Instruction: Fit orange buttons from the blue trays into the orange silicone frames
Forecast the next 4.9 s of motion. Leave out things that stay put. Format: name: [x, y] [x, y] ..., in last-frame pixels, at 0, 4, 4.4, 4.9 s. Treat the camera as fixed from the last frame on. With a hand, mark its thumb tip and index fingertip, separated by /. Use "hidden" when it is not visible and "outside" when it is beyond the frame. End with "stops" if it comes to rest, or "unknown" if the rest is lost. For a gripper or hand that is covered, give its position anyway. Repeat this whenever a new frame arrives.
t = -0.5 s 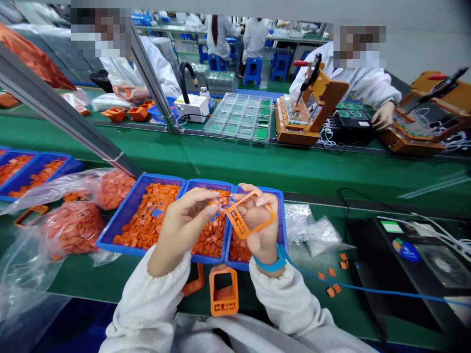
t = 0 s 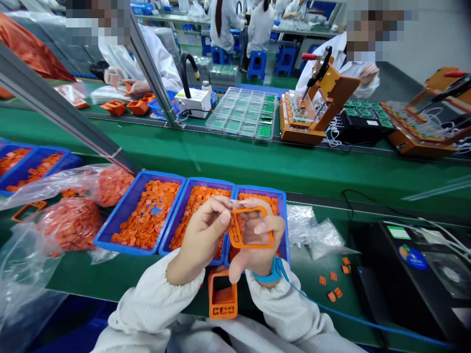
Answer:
orange silicone frame: [250, 227] [259, 223] stops
left hand: [230, 213]/[228, 218] [218, 226]/[222, 230] [215, 234]/[220, 234] [213, 230]/[218, 233]
right hand: [222, 286]/[259, 231] [238, 231]/[264, 216] stops

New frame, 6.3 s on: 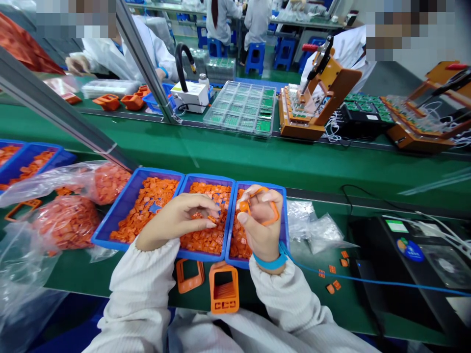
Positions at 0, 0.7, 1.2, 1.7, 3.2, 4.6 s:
orange silicone frame: [259, 209] [242, 210] [240, 211] [236, 212] [235, 210] [248, 208]
left hand: [216, 222]/[219, 214] [231, 227]/[235, 220] [235, 223]/[239, 227] [234, 221]/[234, 228] [241, 220]/[241, 222] [243, 238]/[243, 240]
right hand: [236, 214]/[261, 201] [264, 190]/[236, 187] [254, 189]/[229, 185] [248, 193]/[224, 185] [239, 198]/[227, 193] [257, 196]/[248, 192]

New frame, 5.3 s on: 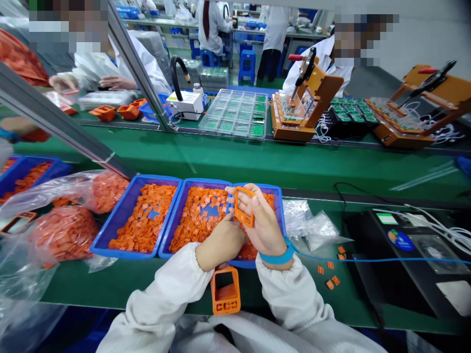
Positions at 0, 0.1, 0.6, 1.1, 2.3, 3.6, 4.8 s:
orange silicone frame: [244, 206] [244, 206] [260, 199] [240, 206] [223, 213] [190, 279] [188, 283]
orange silicone frame: [226, 291] [226, 291] [226, 291] [226, 291] [226, 291] [226, 291] [222, 234]
left hand: [243, 238]/[243, 240] [244, 237]/[244, 241] [233, 219]/[225, 224] [235, 223]/[238, 225] [226, 222]/[226, 232] [193, 292]/[195, 289] unknown
right hand: [254, 193]/[245, 191] [253, 194]/[245, 192] [278, 182]/[264, 179] [252, 190]/[240, 188] [223, 208]/[211, 209] [239, 209]/[240, 211] [202, 237]/[195, 222]

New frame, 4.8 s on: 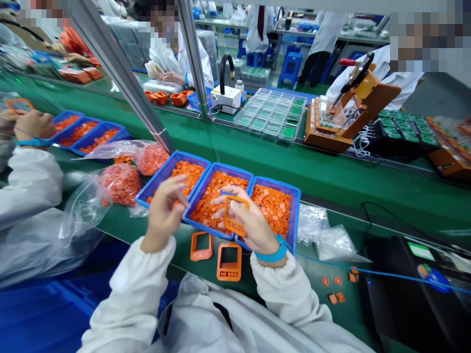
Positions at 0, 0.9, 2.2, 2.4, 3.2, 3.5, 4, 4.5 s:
orange silicone frame: [236, 216] [247, 209] [242, 213] [253, 211] [254, 211] [257, 208] [256, 207] [263, 206]
small orange button: hidden hidden [219, 192] [234, 189] [239, 180] [239, 178] [240, 182] [256, 190]
right hand: [227, 202]/[221, 192] [241, 195]/[238, 188] [236, 200]/[232, 193] [251, 199]/[244, 191] [246, 194]/[245, 187] [251, 192]/[251, 182] [267, 182]/[258, 181] [282, 184]/[268, 181]

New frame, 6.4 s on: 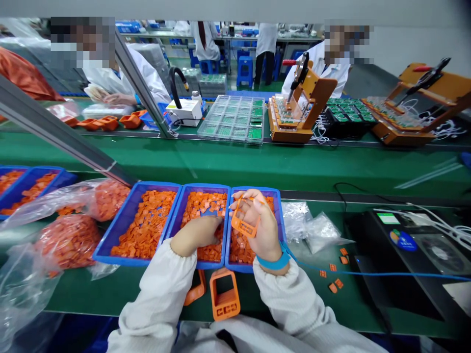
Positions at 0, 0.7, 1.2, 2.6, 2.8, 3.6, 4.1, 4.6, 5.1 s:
orange silicone frame: [247, 218] [243, 218] [245, 216] [239, 218] [239, 218] [263, 207] [258, 208] stops
left hand: [215, 241]/[222, 227] [214, 242]/[217, 238] [219, 217]/[224, 215] [237, 227]/[236, 230] [238, 227]/[243, 225] [243, 239]/[242, 239] [241, 240]/[242, 245] [242, 241]/[240, 247] [247, 241]/[247, 245]
right hand: [252, 198]/[246, 200] [245, 202]/[244, 200] [247, 199]/[246, 198] [236, 204]/[232, 202] [236, 205]/[231, 204] [263, 195]/[267, 188] [257, 198]/[260, 192] stops

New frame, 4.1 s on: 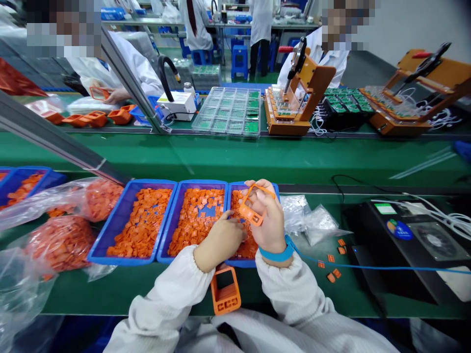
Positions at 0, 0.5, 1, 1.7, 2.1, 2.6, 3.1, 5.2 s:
orange silicone frame: [257, 203] [254, 204] [254, 205] [249, 207] [239, 213] [238, 215] [236, 215] [188, 278]
left hand: [240, 235]/[241, 240] [241, 236]/[239, 242] [246, 236]/[247, 240] [230, 221]/[236, 213] [240, 232]/[241, 233] [244, 228]/[240, 229] [237, 218]/[233, 224] [221, 312]/[214, 292]
right hand: [255, 193]/[258, 187] [253, 193]/[255, 188] [252, 193]/[255, 188] [247, 195]/[250, 189] [242, 196]/[235, 196] [238, 201]/[230, 199] [232, 202]/[223, 200] [295, 329]/[260, 280]

